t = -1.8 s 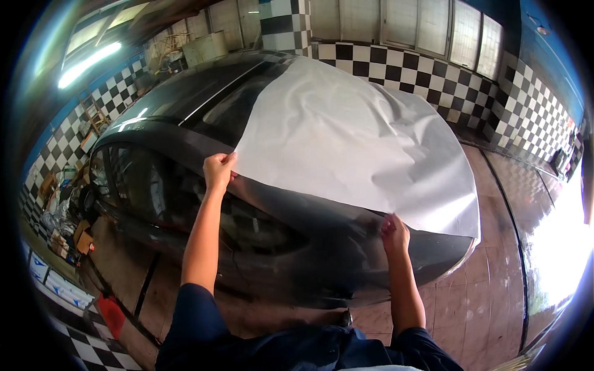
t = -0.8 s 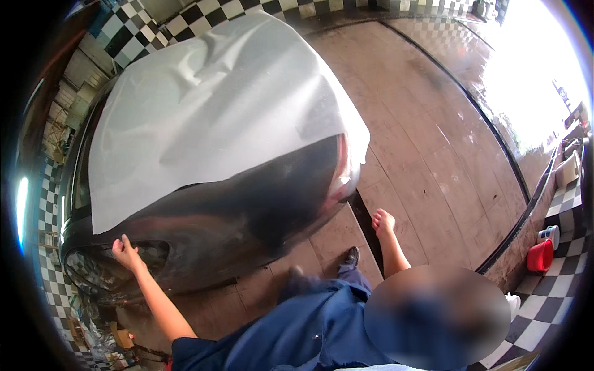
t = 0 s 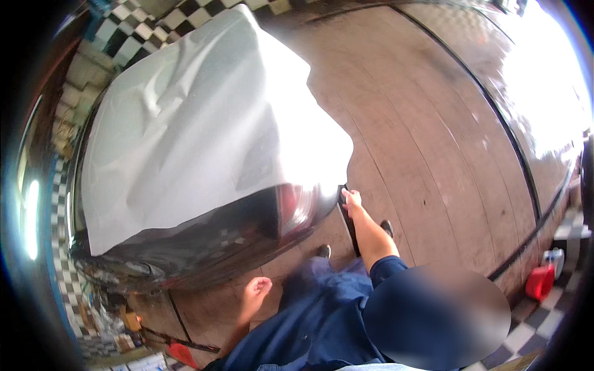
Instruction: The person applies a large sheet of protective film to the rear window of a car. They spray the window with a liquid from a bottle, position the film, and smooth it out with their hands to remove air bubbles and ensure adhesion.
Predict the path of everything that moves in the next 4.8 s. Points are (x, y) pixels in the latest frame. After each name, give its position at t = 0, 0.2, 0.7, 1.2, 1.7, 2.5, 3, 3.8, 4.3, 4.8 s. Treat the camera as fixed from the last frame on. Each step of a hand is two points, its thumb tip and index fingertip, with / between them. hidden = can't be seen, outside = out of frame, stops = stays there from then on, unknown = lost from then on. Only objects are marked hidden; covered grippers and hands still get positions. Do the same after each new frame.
left hand: (269, 284)/(269, 282) (282, 276)/(284, 275) (320, 306)/(320, 309) (300, 315)/(302, 311) (277, 315)/(279, 313) (261, 357)/(264, 356) (228, 358)/(230, 357) (172, 344)/(173, 344) (138, 321)/(139, 321) (98, 284)/(96, 282)
right hand: (342, 189)/(349, 189) (341, 178)/(351, 177) (349, 191)/(352, 194) (351, 231)/(358, 234) (240, 281)/(247, 274) (193, 311)/(196, 306) (171, 305)/(174, 301) (126, 304)/(127, 301) (110, 291)/(110, 289) (100, 281)/(99, 278)

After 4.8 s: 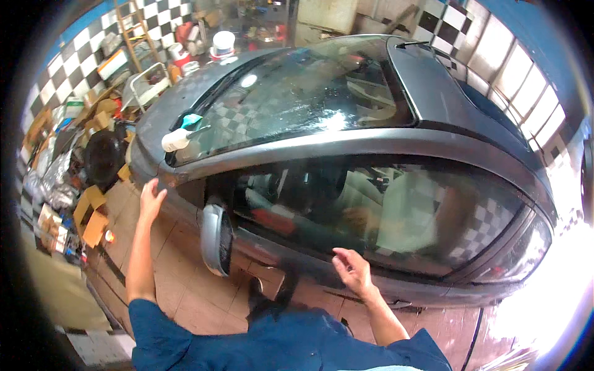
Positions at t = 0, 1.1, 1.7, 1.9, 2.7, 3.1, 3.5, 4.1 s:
white spray bottle with gray trigger: (175, 140) (185, 121) (466, 289) (486, 279) (506, 230) (520, 260) (528, 220) (521, 160)
left hand: (168, 192)/(160, 180) (195, 121)/(186, 110) (469, 298)/(467, 260) (463, 316)/(470, 269) (499, 269)/(485, 234) (504, 296)/(502, 261) (499, 234)/(499, 214) (518, 185)/(512, 183)
right hand: (337, 262)/(338, 251) (257, 184)/(277, 148) (492, 231)/(504, 208) (522, 217)/(520, 201) (526, 157)/(518, 161) (546, 193)/(537, 195) (557, 159)/(551, 160) (533, 94)/(528, 99)

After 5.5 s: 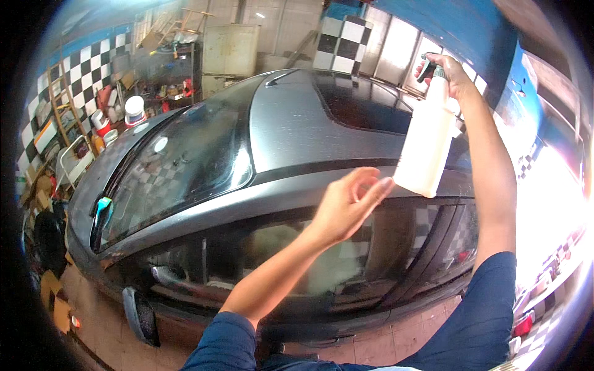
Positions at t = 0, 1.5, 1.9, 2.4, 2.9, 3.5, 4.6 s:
white spray bottle with gray trigger: (428, 139) (507, 248) (511, 235) (516, 207) (502, 161) (484, 135) (471, 134)
left hand: (384, 182)/(374, 174) (436, 162)/(434, 156) (472, 165)/(471, 160) (458, 154)/(451, 150) (456, 160)/(451, 155) (460, 162)/(457, 158) (487, 156)/(464, 148)
right hand: (427, 54)/(420, 58) (518, 199)/(514, 202) (523, 191)/(520, 195) (522, 170)/(519, 174) (507, 127)/(505, 127) (488, 98)/(485, 97) (465, 74)/(462, 76)

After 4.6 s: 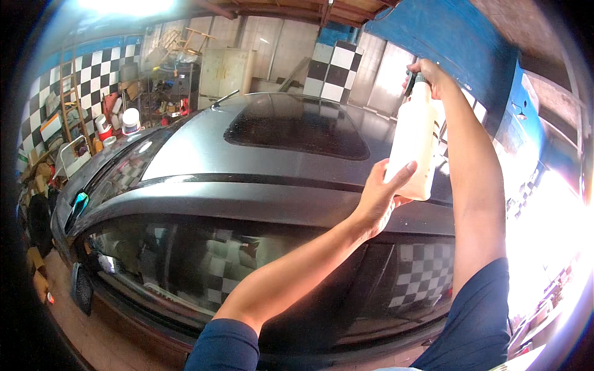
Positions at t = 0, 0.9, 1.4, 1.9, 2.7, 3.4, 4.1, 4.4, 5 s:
white spray bottle with gray trigger: (414, 144) (327, 125) (301, 166) (438, 295) (488, 362) outside outside outside outside
left hand: (418, 167)/(399, 162) (301, 132)/(271, 141) (292, 222)/(252, 212) (432, 357)/(407, 333) outside/(472, 364) outside outside outside outside
right hand: (410, 68)/(407, 73) (344, 63)/(337, 67) (286, 74)/(283, 82) (467, 189)/(454, 192) (529, 318)/(525, 315) outside outside outside outside

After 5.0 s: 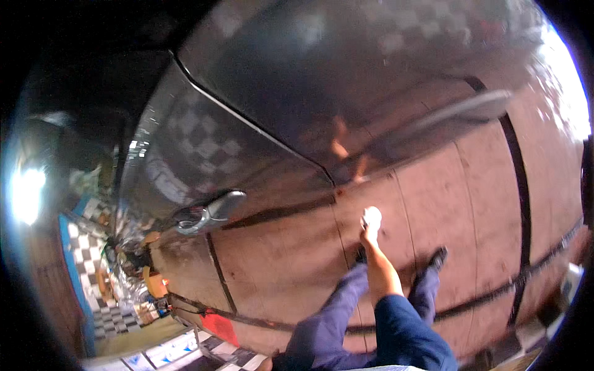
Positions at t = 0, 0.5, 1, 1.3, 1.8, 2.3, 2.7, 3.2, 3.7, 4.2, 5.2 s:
left hand: (287, 335)/(292, 338) (326, 342)/(329, 336) (327, 262)/(336, 248) (112, 4)/outside unknown
right hand: (364, 230)/(369, 218) (404, 257)/(404, 249) (495, 167)/(491, 160) unknown

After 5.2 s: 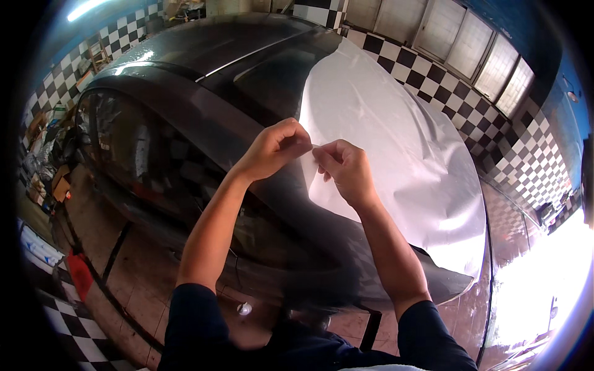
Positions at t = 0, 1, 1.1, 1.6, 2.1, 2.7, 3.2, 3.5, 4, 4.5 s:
large white film sheet: (394, 148) (392, 156) (390, 157) (390, 158) (389, 158) (385, 162) (384, 168) stops
right hand: (316, 151)/(318, 157) (328, 152)/(319, 153) (328, 151)/(319, 153) (329, 151)/(319, 153) (326, 153)/(317, 154) (316, 159)/(314, 160) (317, 160)/(311, 161) (314, 162)/(310, 160) (316, 161)/(310, 161) (310, 161)/(310, 162)

